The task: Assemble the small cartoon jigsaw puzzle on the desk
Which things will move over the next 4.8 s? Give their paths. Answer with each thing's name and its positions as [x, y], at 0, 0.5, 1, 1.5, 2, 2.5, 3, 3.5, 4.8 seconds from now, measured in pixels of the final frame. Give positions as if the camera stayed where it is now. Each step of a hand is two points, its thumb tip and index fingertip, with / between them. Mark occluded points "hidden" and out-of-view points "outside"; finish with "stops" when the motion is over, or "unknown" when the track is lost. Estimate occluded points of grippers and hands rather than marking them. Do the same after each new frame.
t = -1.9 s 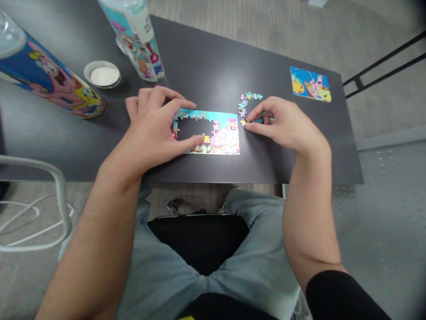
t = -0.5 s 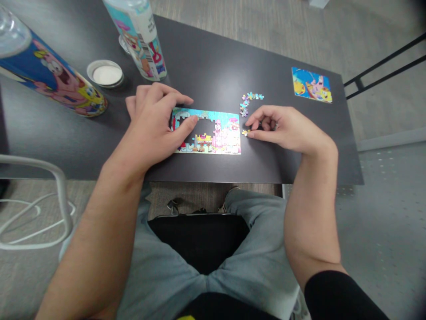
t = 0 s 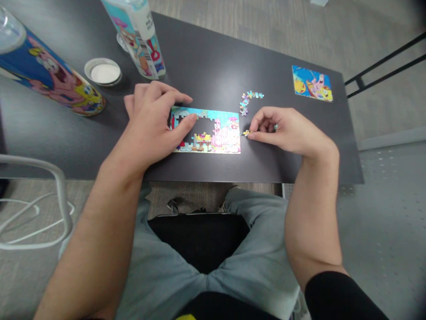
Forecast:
yellow puzzle piece: [247, 133] [207, 127] [198, 135] [198, 136] [197, 127] [197, 127] [197, 127] hidden hidden
yellow puzzle piece: hidden hidden [272, 119] [272, 119] [272, 119] [272, 119] [270, 118] [262, 110] [201, 132]
left hand: [197, 118]/[193, 106] [199, 129]/[197, 108] [202, 140]/[202, 114] [203, 140]/[201, 114] [197, 128]/[196, 109] [196, 124]/[189, 108] [196, 123]/[188, 106] [199, 126]/[197, 107] [196, 124]/[194, 108]
right hand: [243, 139]/[253, 135] [201, 127]/[202, 120] [184, 135]/[194, 130] [192, 132]/[193, 125] [272, 82]/[275, 82] [292, 108]/[293, 107] [264, 123]/[268, 121] [254, 115]/[258, 111] [203, 127]/[207, 127]

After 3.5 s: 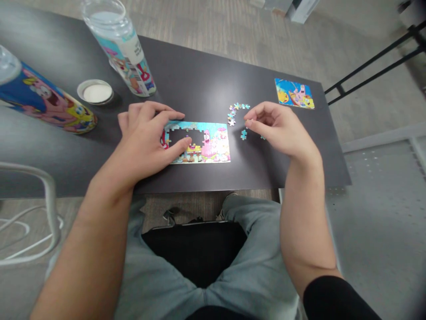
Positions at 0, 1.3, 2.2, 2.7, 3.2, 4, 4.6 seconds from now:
yellow puzzle piece: [247, 122] [190, 144] [194, 140] stops
left hand: [189, 138]/[187, 120] [186, 136]/[184, 121] [188, 138]/[182, 120] [188, 137]/[181, 120] [185, 133]/[182, 119] [180, 123]/[171, 114] [182, 124]/[174, 115]
right hand: [241, 125]/[245, 122] [193, 139]/[198, 139] [236, 115]/[229, 107] [243, 117]/[238, 112] [259, 115]/[256, 110] [270, 130]/[269, 123] [265, 130]/[269, 123]

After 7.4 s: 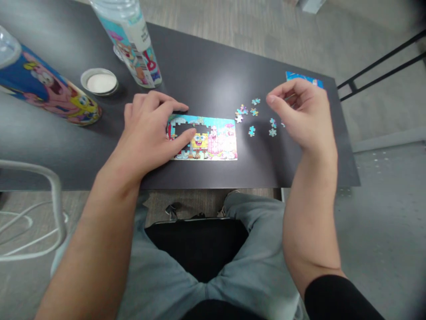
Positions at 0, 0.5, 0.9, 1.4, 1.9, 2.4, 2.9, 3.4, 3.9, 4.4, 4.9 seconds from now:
pale blue puzzle piece: [239, 112] [239, 112] [239, 112] [239, 112] [243, 114] [207, 128] [207, 130] [206, 129] [206, 129] [206, 129] hidden
purple and blue puzzle piece: [244, 109] [244, 109] [244, 109] [244, 109] [244, 109] [244, 109] [244, 109] [244, 109] [241, 112] [240, 108] [201, 123]
left hand: [193, 131]/[190, 114] [192, 121]/[181, 110] [192, 120]/[181, 110] [197, 132]/[192, 115] [196, 129]/[191, 114] [194, 130]/[192, 113] [195, 133]/[192, 116] [190, 124]/[190, 113] [190, 123]/[190, 113] [186, 119]/[192, 113] [183, 121]/[193, 111]
right hand: [261, 96]/[267, 101] [285, 117]/[284, 114] [269, 121]/[272, 118] [237, 124]/[240, 122] [240, 120]/[242, 115] [203, 130]/[206, 129] [213, 126]/[208, 125] [261, 108]/[259, 104] [243, 115]/[243, 114] [240, 115]/[239, 110] [204, 125]/[200, 123]

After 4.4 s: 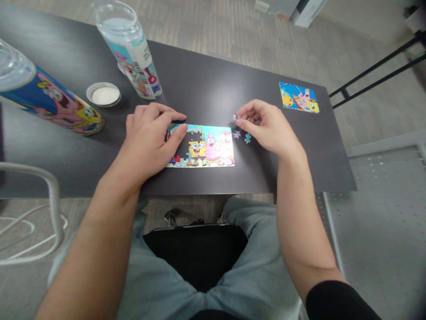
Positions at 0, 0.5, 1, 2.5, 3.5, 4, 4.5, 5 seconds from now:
purple and blue puzzle piece: [236, 117] [198, 132] [197, 136] stops
left hand: [185, 128]/[190, 122] [182, 130]/[191, 120] [186, 140]/[192, 132] [196, 145]/[195, 133] [191, 145]/[194, 134] [193, 145]/[193, 131] [191, 141]/[194, 129] [189, 138]/[192, 128]
right hand: [236, 123]/[235, 119] [201, 133]/[198, 132] [223, 122]/[222, 118] [200, 144]/[199, 140] [206, 127]/[208, 128] [241, 138]/[242, 131] [236, 138]/[236, 133] [236, 139]/[238, 134]

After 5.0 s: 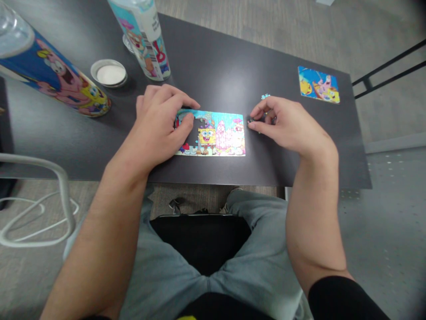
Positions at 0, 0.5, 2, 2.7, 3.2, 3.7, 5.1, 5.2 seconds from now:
lavender puzzle piece: [250, 120] [252, 119] [202, 122] [202, 122] [202, 122] hidden hidden hidden
turquoise puzzle piece: [277, 118] [277, 118] [277, 118] [274, 116] [246, 105] [193, 125] stops
left hand: [198, 123]/[201, 114] [198, 121]/[201, 114] [197, 113]/[191, 101] [201, 111]/[192, 102] [194, 98]/[189, 95] [189, 114]/[191, 104] [192, 122]/[192, 108] [193, 120]/[192, 106]
right hand: [246, 128]/[249, 122] [242, 126]/[250, 121] [283, 85]/[286, 90] [273, 123]/[274, 118] [236, 111]/[240, 106] [195, 124]/[194, 122] [215, 89]/[224, 93] [245, 81]/[251, 83]

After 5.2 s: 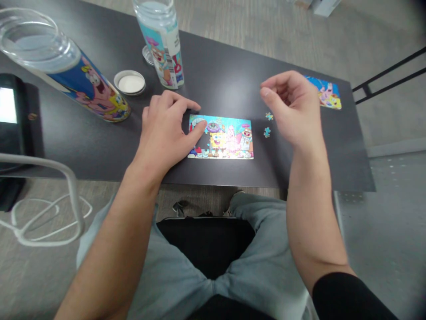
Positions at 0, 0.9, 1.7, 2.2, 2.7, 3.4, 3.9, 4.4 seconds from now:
light blue puzzle piece: hidden [283, 129] [198, 122] [203, 128] [204, 127] hidden hidden hidden
left hand: [206, 125]/[203, 112] [203, 114]/[198, 107] [192, 121]/[194, 115] [197, 126]/[198, 116] [198, 123]/[198, 113] [206, 125]/[200, 114] [206, 123]/[197, 115] [204, 121]/[198, 118]
right hand: [255, 90]/[260, 90] [276, 135]/[286, 128] [186, 124]/[199, 121] [196, 122]/[202, 119] [213, 114]/[222, 110] [268, 128]/[274, 123] [265, 121]/[270, 115] unknown

